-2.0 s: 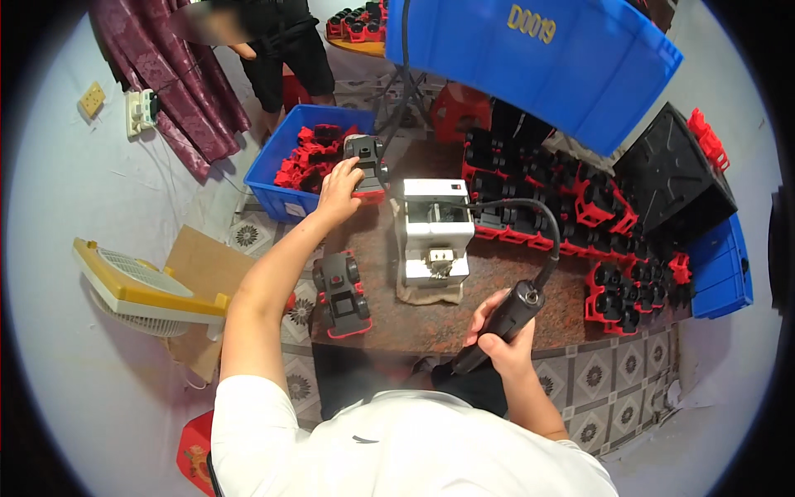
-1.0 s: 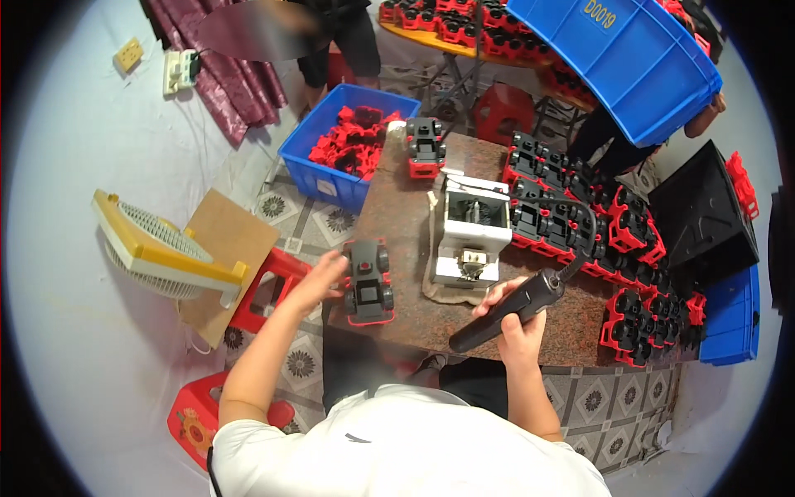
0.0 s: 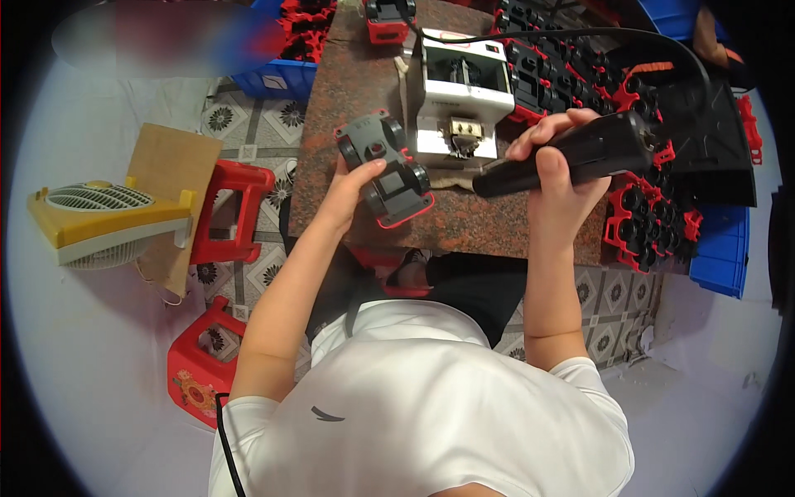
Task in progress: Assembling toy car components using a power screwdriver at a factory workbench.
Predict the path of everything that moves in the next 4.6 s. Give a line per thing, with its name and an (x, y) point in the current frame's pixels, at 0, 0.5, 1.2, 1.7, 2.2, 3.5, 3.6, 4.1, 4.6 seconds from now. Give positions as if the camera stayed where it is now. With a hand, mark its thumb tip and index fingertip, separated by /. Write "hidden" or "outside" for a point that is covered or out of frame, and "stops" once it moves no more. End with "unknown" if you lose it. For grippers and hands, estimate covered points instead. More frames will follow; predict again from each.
black corded power screwdriver: (569, 154) (547, 140) (539, 126) (536, 159) (504, 159) (529, 117) (518, 93) (486, 177) (441, 180)
right hand: (529, 146)/(569, 110) (503, 122)/(551, 102) (496, 110)/(535, 90) (497, 145)/(529, 108) (440, 169)/(473, 129) (504, 99)/(527, 79) (490, 78)/(511, 65) (427, 198)/(468, 134) (369, 219)/(386, 159)

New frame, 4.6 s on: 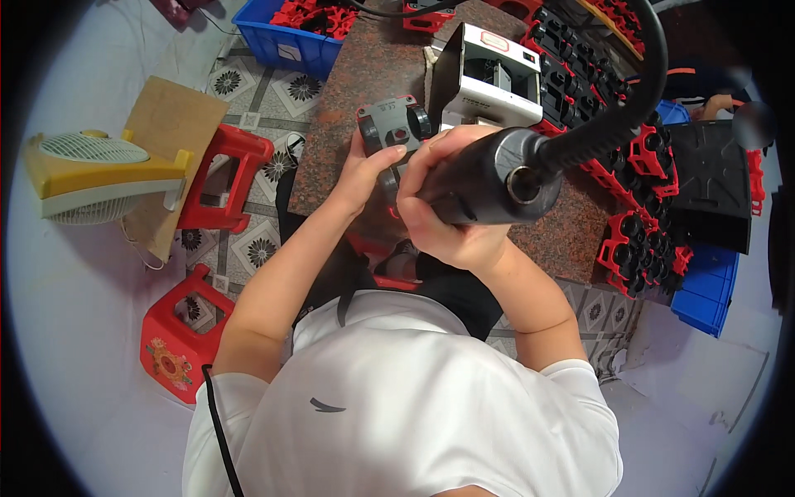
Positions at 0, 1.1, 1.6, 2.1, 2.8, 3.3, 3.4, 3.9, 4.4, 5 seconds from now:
black corded power screwdriver: (484, 180) (565, 142) (579, 130) (572, 117) (508, 56) (495, 45) (480, 41) (570, 129) (565, 130) (554, 102)
red and black toy car: (397, 147) (416, 156) (414, 159) (415, 159) (410, 170) (410, 169) (411, 171) stops
left hand: (400, 150)/(388, 120) (395, 149)/(384, 125) (394, 150)/(384, 127) (395, 151)/(386, 127) (404, 169)/(395, 135) (403, 169)/(395, 134) (403, 169)/(399, 133) (399, 167)/(392, 139) stops
right hand: (397, 208)/(432, 148) (519, 122)/(560, 106) (543, 109)/(576, 92) (547, 94)/(567, 81) (451, 44)/(488, 22) (428, 44)/(466, 22) (424, 41)/(460, 15) (522, 108)/(561, 91) (522, 114)/(562, 93) (535, 72)/(548, 62)

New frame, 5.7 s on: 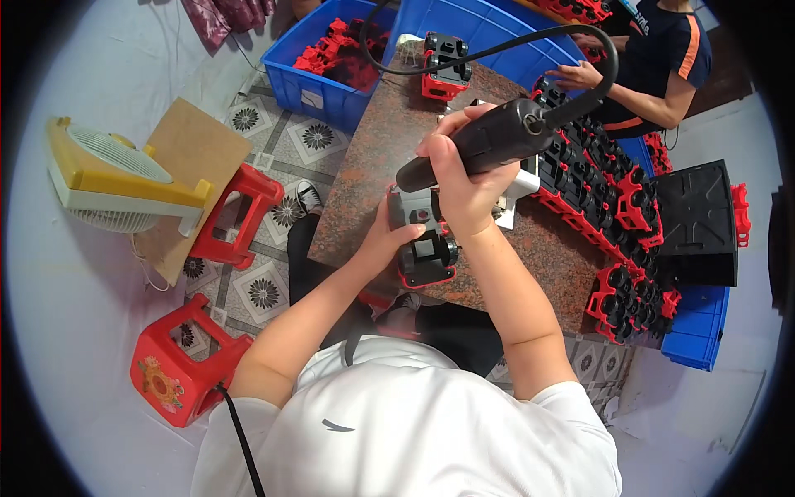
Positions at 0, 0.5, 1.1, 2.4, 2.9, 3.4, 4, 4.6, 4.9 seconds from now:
black corded power screwdriver: (478, 144) (445, 130) (489, 133) (534, 295) (557, 315) (596, 357) (624, 373) (594, 239) (579, 215)
red and black toy car: (422, 234) (423, 237) (420, 234) (395, 113) (423, 105) stops
red and black toy car: (635, 201) (635, 201) (635, 201) (635, 201) (635, 201) (633, 192) (606, 232) (417, 253) (403, 256)
left hand: (420, 228)/(403, 190) (422, 228)/(405, 190) (419, 226)/(404, 190) (394, 95)/(402, 102) (455, 230)/(461, 229) (621, 231)/(648, 206) (591, 268)/(613, 263) (416, 307)/(437, 288) (407, 308)/(421, 287)
right hand: (423, 138)/(462, 108) (397, 136)/(423, 106) (439, 126)/(471, 99) (494, 305)/(522, 272) (532, 343)/(573, 295) (576, 372)/(615, 336) (599, 384)/(633, 339) (559, 233)/(593, 207) (545, 202)/(579, 185)

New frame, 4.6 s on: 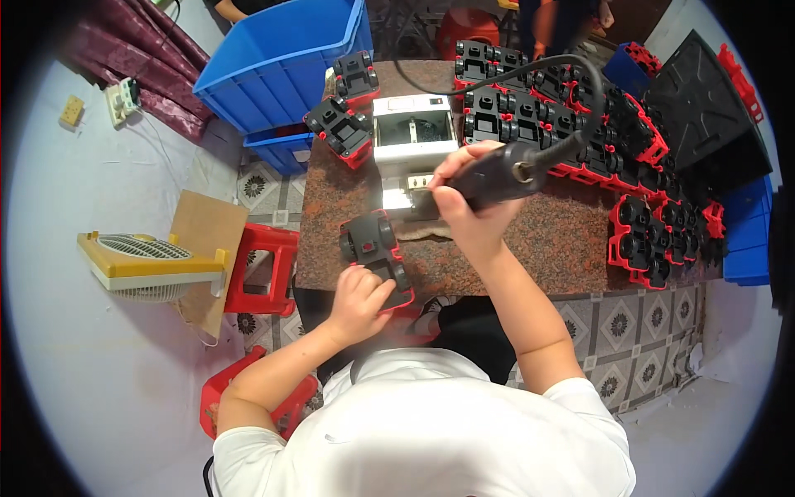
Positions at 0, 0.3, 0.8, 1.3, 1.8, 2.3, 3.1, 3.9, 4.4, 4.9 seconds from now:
black corded power screwdriver: (487, 179) (466, 162) (466, 163) (452, 166) (438, 156) (407, 203) (395, 216) (439, 161) (444, 151) (377, 219)
red and black toy car: (376, 258) (365, 265) (363, 224) (371, 225) stops
left hand: (387, 308)/(394, 285) (379, 311)/(378, 288) (350, 230)/(318, 202) (360, 217)/(365, 204) (363, 218)/(360, 201) stops
right hand: (429, 192)/(470, 145) (417, 167)/(452, 131) (435, 154)/(457, 132) (408, 167)/(439, 137) (416, 141)/(423, 126) (368, 225)/(385, 177) (354, 241)/(358, 203) (404, 163)/(429, 129) (414, 142)/(430, 124) (342, 247)/(362, 191)

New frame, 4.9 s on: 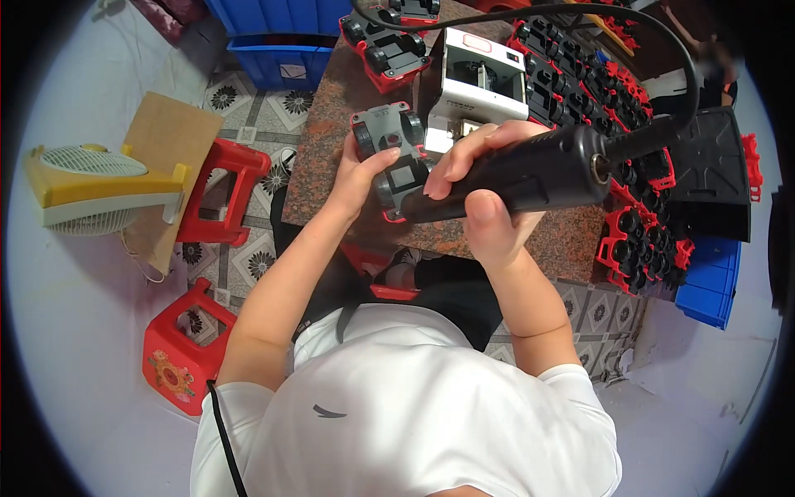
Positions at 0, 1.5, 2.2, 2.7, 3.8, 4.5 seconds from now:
black corded power screwdriver: (515, 175) (558, 142) (550, 94) (499, 67) (566, 86) (550, 131)
red and black toy car: (393, 160) (393, 162) (391, 169) stops
left hand: (394, 152)/(381, 126) (393, 153)/(376, 129) (389, 160)/(376, 136) (391, 167)/(378, 139) stops
right hand: (450, 196)/(496, 131) (512, 126)/(555, 103) (535, 57)/(537, 55) (448, 50)/(477, 33) (530, 60)/(544, 46) (521, 114)/(543, 102)

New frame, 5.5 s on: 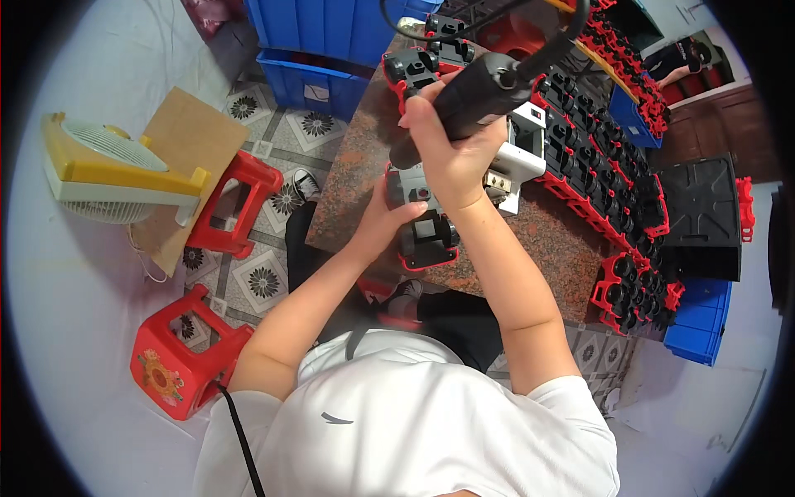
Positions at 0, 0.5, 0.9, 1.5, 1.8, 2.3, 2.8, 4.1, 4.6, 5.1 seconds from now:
black corded power screwdriver: (462, 107) (456, 100) (605, 202) (564, 271) (620, 329) (638, 349) (642, 252) (561, 182) (570, 226) (547, 216)
red and black toy car: (421, 216) (421, 218) (373, 198) (407, 131) stops
red and black toy car: (614, 286) (614, 286) (614, 286) (614, 286) (614, 286) (585, 285) (405, 263) (396, 205) stops
left hand: (421, 206)/(406, 171) (421, 204)/(405, 168) (375, 189)/(366, 168) (388, 124)/(388, 109) (578, 277)/(595, 264) (564, 298)/(586, 290) (386, 309)/(391, 285) (392, 189)/(374, 176) (399, 198)/(384, 175) (400, 199)/(386, 174)
right hand: (411, 99)/(441, 79) (402, 95)/(430, 80) (602, 200)/(612, 163) (531, 288)/(572, 248) (602, 334)/(642, 315) (623, 346)/(655, 332) (634, 236)/(649, 223) (545, 161)/(566, 155) (538, 221)/(567, 188) (500, 212)/(534, 183)

